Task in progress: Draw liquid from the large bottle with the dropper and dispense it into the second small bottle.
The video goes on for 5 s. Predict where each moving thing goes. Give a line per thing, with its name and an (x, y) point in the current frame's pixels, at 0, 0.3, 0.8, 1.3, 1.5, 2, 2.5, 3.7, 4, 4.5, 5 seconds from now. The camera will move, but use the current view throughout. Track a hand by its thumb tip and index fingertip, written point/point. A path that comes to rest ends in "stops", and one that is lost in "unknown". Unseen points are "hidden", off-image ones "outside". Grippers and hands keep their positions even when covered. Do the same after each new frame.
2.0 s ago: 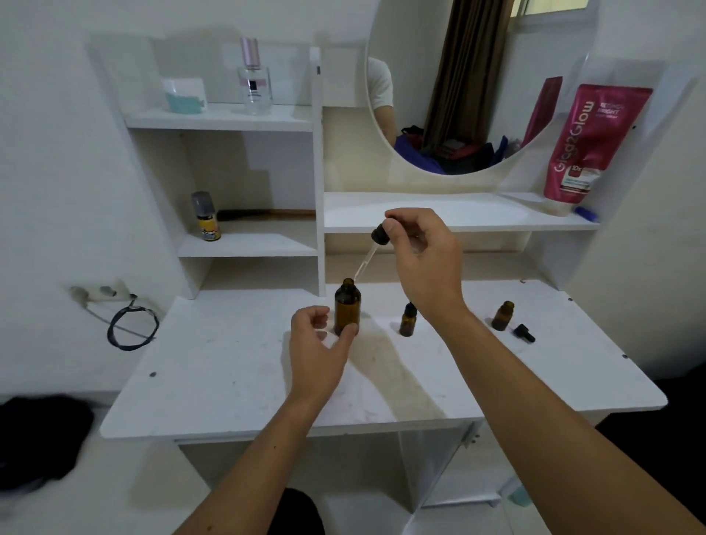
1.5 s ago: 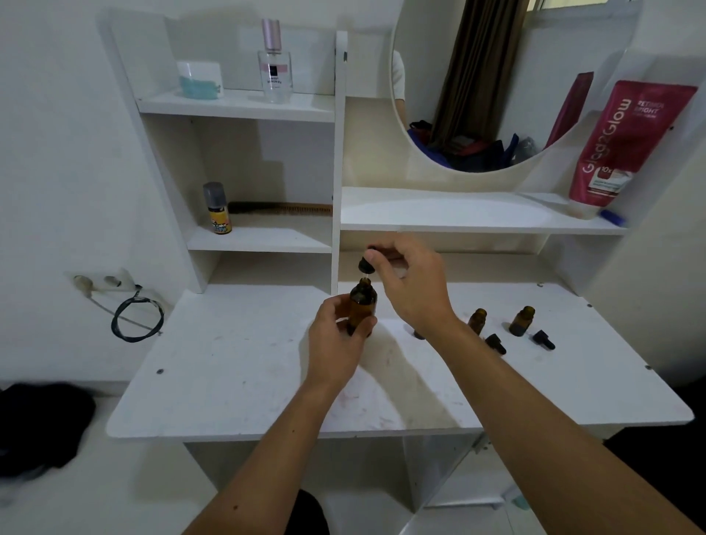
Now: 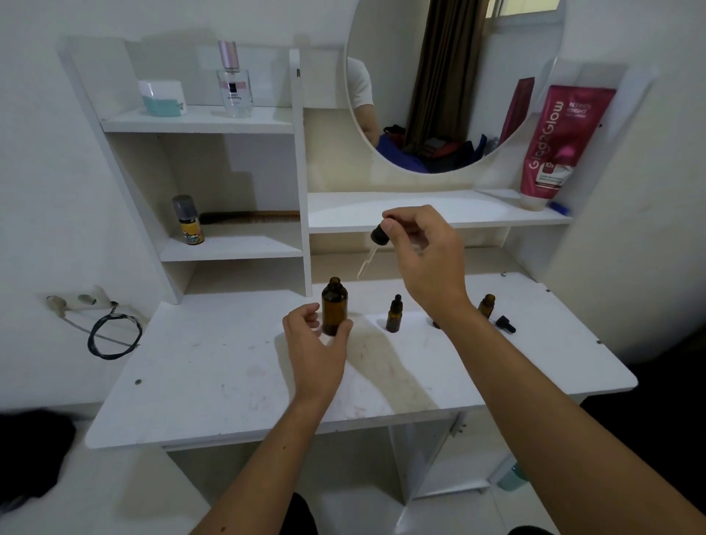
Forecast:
large black-capped glass dropper: (379, 236) (448, 262) (484, 269) (463, 280) (459, 281) (465, 279) (479, 258) (336, 265) (336, 283) stops
left hand: (349, 320)/(318, 304) (410, 339)/(388, 322) (453, 325)/(434, 302) (447, 316)/(444, 305) (447, 316)/(444, 305) (447, 316)/(444, 304) (445, 329)/(431, 308) (345, 317)/(321, 301) (343, 317)/(322, 300) (349, 322)/(321, 308) (434, 344)/(414, 321)
right hand: (391, 224)/(390, 215) (459, 252)/(458, 246) (499, 261)/(496, 256) (470, 269)/(469, 273) (466, 269)/(464, 273) (474, 268)/(470, 269) (491, 249)/(490, 244) (341, 253)/(341, 248) (340, 269)/(337, 264) (368, 279)/(371, 267) (468, 331)/(474, 317)

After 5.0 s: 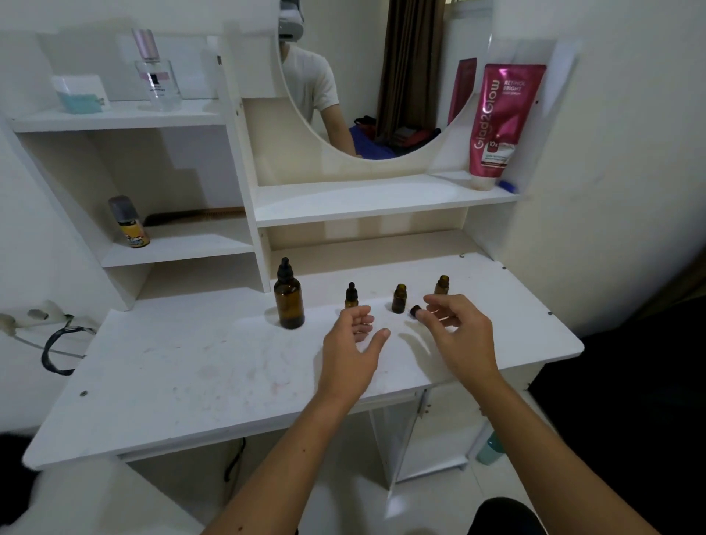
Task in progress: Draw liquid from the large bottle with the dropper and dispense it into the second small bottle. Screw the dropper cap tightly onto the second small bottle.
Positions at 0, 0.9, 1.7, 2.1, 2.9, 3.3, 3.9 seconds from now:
small black dropper cap: (416, 312) (437, 285) (403, 284) stops
left hand: (387, 328)/(368, 307) (402, 303)/(395, 290) (399, 302)/(397, 292) stops
right hand: (420, 313)/(426, 299) (447, 292)/(445, 279) (406, 282)/(399, 272) (405, 288)/(407, 280) (405, 289)/(402, 276) (404, 289)/(402, 278) (403, 292)/(405, 283)

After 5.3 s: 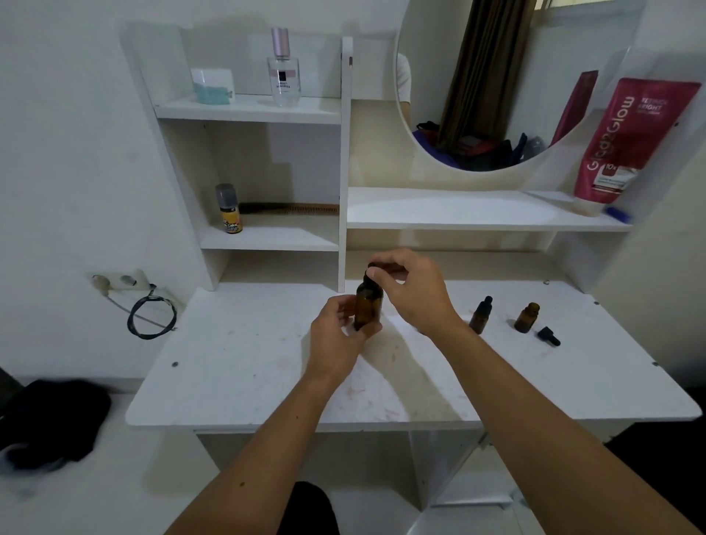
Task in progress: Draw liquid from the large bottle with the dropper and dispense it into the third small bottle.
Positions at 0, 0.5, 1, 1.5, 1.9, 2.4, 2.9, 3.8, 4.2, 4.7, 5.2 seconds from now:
large black-capped glass dropper: (372, 277) (373, 277) (381, 254) (445, 222) (561, 263) (586, 273) (558, 282) (571, 272) (572, 270) (447, 250) (388, 244)
left hand: (380, 320)/(357, 297) (376, 319)/(357, 298) (378, 320)/(358, 298) (412, 339)/(383, 321) (531, 362)/(505, 331) (544, 333)/(516, 304) (530, 323)/(527, 310) (529, 327)/(516, 305) (517, 359)/(504, 328) (376, 341)/(358, 321) (375, 319)/(351, 297)
right hand: (375, 270)/(372, 262) (375, 267)/(374, 269) (389, 246)/(389, 239) (461, 212)/(460, 206) (584, 256)/(581, 249) (610, 268)/(608, 264) (576, 275)/(575, 277) (595, 265)/(592, 261) (596, 263)/(594, 258) (466, 242)/(464, 235) (397, 237)/(397, 228)

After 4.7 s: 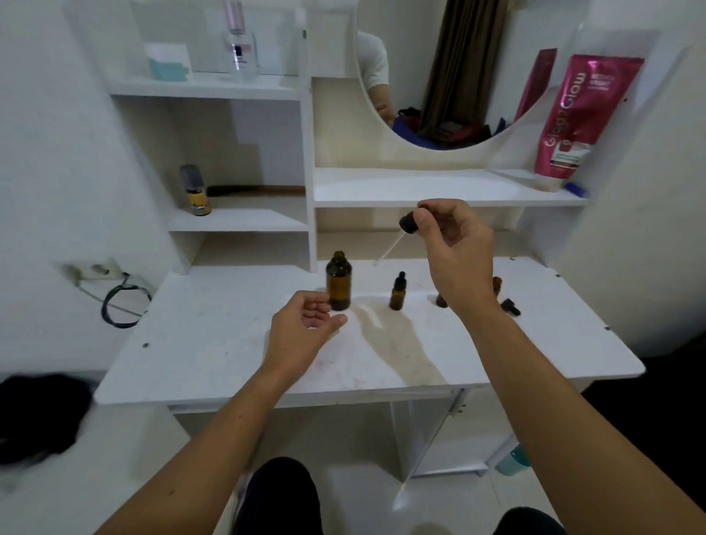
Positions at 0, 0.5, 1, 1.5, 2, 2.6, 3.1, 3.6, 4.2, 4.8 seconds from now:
large black-capped glass dropper: (408, 224) (351, 220) (337, 246) (339, 246) (349, 213) (428, 222) (531, 248) (535, 251) (520, 255) (523, 255)
left hand: (344, 315)/(327, 298) (343, 295)/(321, 276) (343, 296)/(326, 278) (343, 294)/(326, 278) (346, 293)/(325, 277) (385, 310)/(363, 297) (480, 319)/(459, 298) (501, 302)/(482, 279) (496, 295)/(490, 284) (494, 297)/(489, 283)
right hand: (422, 214)/(421, 208) (359, 212)/(359, 204) (339, 234)/(338, 233) (342, 234)/(341, 230) (357, 200)/(356, 196) (441, 210)/(440, 204) (545, 239)/(543, 234) (548, 245)/(547, 240) (532, 248)/(527, 247) (534, 248)/(530, 243)

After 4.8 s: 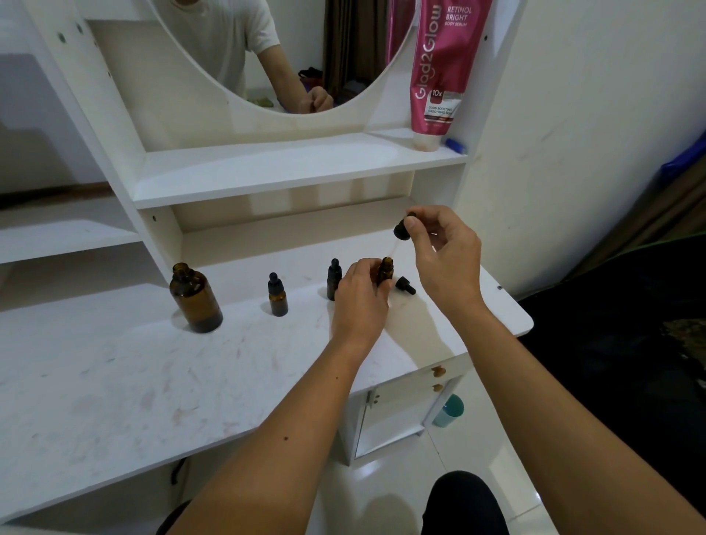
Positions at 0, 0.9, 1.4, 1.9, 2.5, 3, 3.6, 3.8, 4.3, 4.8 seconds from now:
large black-capped glass dropper: (403, 231) (235, 207) (162, 210) (172, 255) (172, 260) (164, 211) (300, 235) (364, 238) (431, 227) (405, 231)
left hand: (388, 278)/(382, 263) (248, 333)/(235, 312) (203, 316)/(167, 293) (208, 313)/(185, 295) (209, 312)/(186, 294) (211, 310)/(184, 292) (275, 332)/(235, 314) (341, 329)/(312, 306) (398, 293)/(369, 269) (392, 277)/(385, 265)
right hand: (412, 221)/(409, 216) (247, 194)/(245, 181) (169, 197)/(170, 184) (173, 242)/(173, 236) (176, 248)/(172, 241) (176, 198)/(173, 186) (312, 223)/(312, 213) (379, 228)/(379, 220) (445, 218)/(443, 213) (416, 223)/(413, 220)

